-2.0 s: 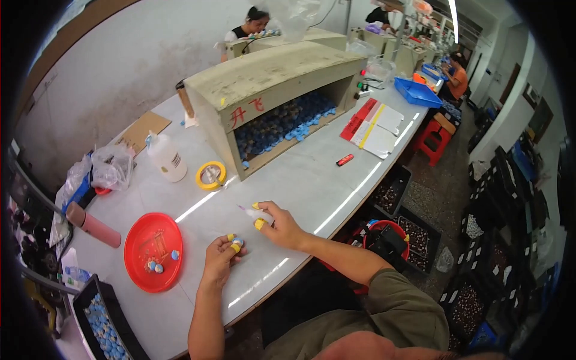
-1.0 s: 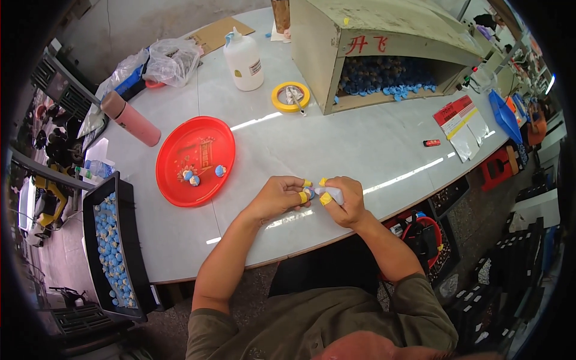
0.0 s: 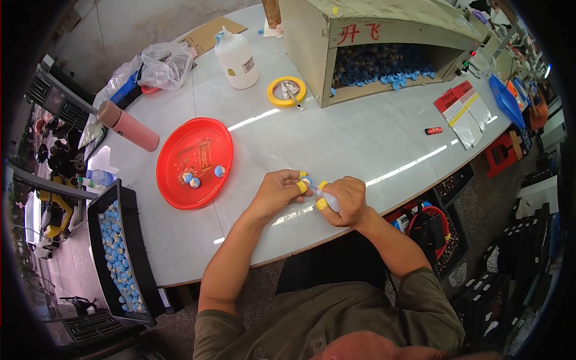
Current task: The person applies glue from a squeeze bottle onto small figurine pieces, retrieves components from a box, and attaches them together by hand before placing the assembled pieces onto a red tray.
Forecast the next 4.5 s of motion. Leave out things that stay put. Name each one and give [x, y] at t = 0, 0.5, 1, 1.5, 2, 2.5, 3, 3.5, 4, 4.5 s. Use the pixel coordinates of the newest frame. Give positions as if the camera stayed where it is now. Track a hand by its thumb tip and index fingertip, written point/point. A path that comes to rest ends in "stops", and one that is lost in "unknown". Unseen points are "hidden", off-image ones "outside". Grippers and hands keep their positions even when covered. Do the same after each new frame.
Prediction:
small glue squeeze bottle: [329, 199] [331, 196] [331, 194] [365, 167] [448, 148] [453, 152] [451, 142] stops
blue and cream figurine head: [306, 183] [306, 184] [307, 184] [301, 179] [295, 178] [298, 177] [299, 179] [284, 164] [279, 162] [292, 159]
small blue plastic piece: hidden hidden hidden hidden hidden hidden [392, 87] [347, 107] [285, 159] [295, 155]
left hand: [306, 183]/[308, 177] [307, 185]/[308, 178] [308, 184]/[308, 178] [303, 180]/[304, 172] [298, 182]/[298, 173] [301, 179]/[300, 171] [301, 181]/[300, 174] [286, 163]/[284, 159] [277, 161]/[279, 157] [283, 159]/[288, 155]
right hand: [323, 198]/[328, 189] [324, 195]/[329, 187] [324, 193]/[328, 186] [362, 174]/[367, 160] [440, 142]/[446, 140] [447, 144]/[458, 143] [396, 91]/[397, 82] [353, 104]/[352, 95] [289, 164]/[287, 151] [301, 159]/[296, 147]

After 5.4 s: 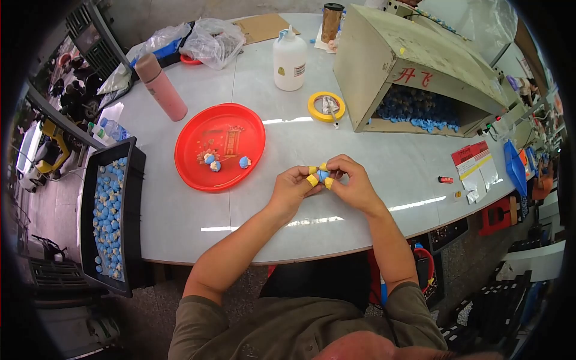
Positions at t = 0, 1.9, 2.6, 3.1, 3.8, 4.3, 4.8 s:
blue and cream figurine head: [320, 176] hidden hidden hidden hidden [309, 163] [318, 170]
small blue plastic piece: [322, 175] hidden hidden hidden hidden [310, 161] [318, 169]
left hand: [316, 174]/[318, 171] [307, 169]/[308, 173] [308, 170]/[309, 175] [309, 171]/[310, 175] [309, 171]/[311, 175] [308, 162]/[306, 160] [314, 170]/[315, 165]
right hand: [330, 181]/[327, 169] [314, 167]/[317, 175] [319, 171]/[320, 175] [320, 170]/[321, 175] [320, 171]/[321, 175] [318, 168]/[319, 164] [326, 169]/[324, 166]

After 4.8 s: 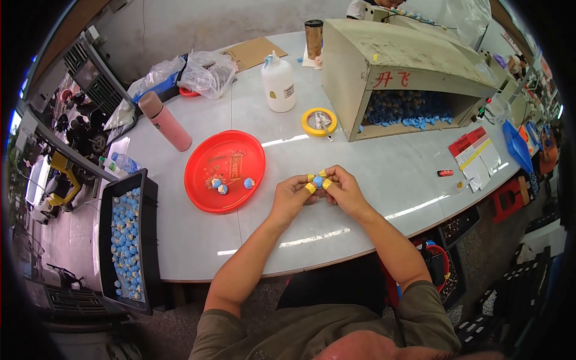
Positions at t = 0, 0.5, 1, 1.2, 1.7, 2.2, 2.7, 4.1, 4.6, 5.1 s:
blue and cream figurine head: [318, 182] [318, 188] [316, 188] [315, 186] [316, 187] [317, 185] [317, 187] [313, 188] [201, 156] [201, 156]
small blue plastic piece: [318, 181] [318, 187] [316, 187] [315, 185] [316, 186] [317, 185] [317, 187] hidden [201, 156] [201, 156]
left hand: [313, 182]/[314, 178] [314, 191]/[315, 186] [314, 189]/[315, 186] [314, 188]/[314, 185] [313, 191]/[314, 186] [313, 190]/[313, 184] [312, 190]/[313, 184] [307, 181]/[311, 181] [247, 165]/[263, 154] [292, 177]/[298, 173]
right hand: [325, 180]/[322, 177] [325, 189]/[324, 187] [323, 189]/[322, 187] [323, 187]/[321, 185] [325, 189]/[321, 185] [328, 189]/[321, 182] [329, 189]/[321, 182] [318, 184]/[315, 185] [342, 161]/[340, 158] [377, 118]/[376, 108]

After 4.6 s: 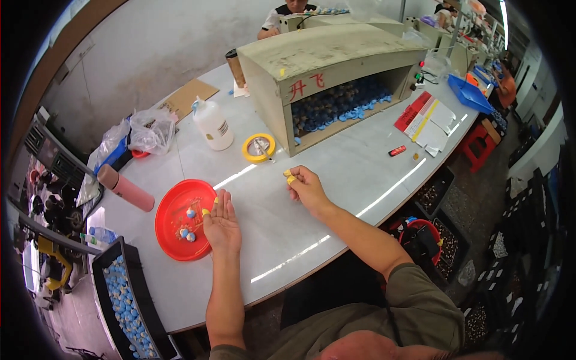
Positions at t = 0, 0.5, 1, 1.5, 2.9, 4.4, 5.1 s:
small glue squeeze bottle: [417, 155] [417, 155] [417, 155] [417, 155] [308, 211] [304, 231] [307, 229]
left hand: [205, 209]/[216, 194] [247, 208]/[253, 202] [253, 209]/[258, 202] [274, 214]/[273, 210] [282, 222]/[284, 217] [285, 226]/[287, 221] [287, 228]/[290, 223]
right hand: [289, 178]/[286, 176] [315, 124]/[313, 115] [312, 126]/[314, 114] [282, 224]/[282, 210] [304, 215]/[303, 204] [300, 232]/[301, 224] [303, 231]/[303, 223]

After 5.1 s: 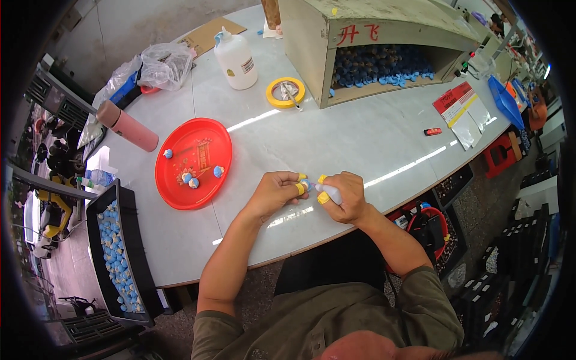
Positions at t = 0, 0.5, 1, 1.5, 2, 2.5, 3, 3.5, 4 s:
small glue squeeze bottle: [330, 193] [329, 194] [359, 170] [454, 148] [437, 141] [337, 194] [331, 197] [343, 195] [419, 151]
blue and cream figurine head: [305, 185] [305, 184] [302, 181] [295, 179] [302, 179] [306, 188] [306, 190] [306, 187] [302, 184]
left hand: [305, 186]/[308, 181] [304, 185]/[306, 180] [300, 181]/[303, 177] [295, 179]/[296, 175] [302, 179]/[305, 174] [307, 189]/[309, 184] [307, 190]/[309, 185] [306, 187]/[308, 183] [304, 189]/[303, 176]
right hand: [323, 193]/[325, 184] [321, 194]/[325, 186] [354, 174]/[358, 162] [445, 143]/[449, 141] [431, 143]/[438, 136] [330, 194]/[333, 185] [326, 197]/[329, 189] [335, 196]/[338, 188] [413, 151]/[418, 145]

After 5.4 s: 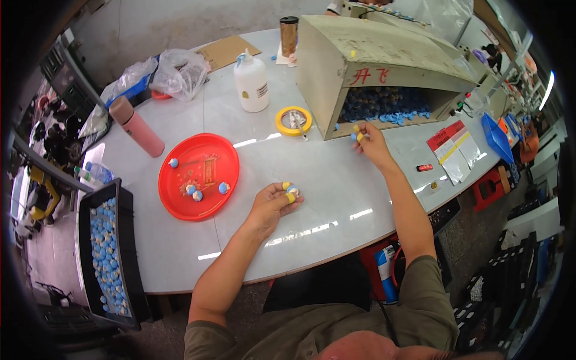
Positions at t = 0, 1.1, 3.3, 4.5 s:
small blue plastic piece: [355, 137] [301, 180] hidden hidden
left hand: [296, 193]/[294, 187] [291, 185]/[293, 180] [294, 185]/[299, 186] [282, 189]/[286, 192]
right hand: [360, 139]/[356, 131] [306, 182]/[304, 173] [301, 186]/[301, 183] [287, 186]/[290, 191]

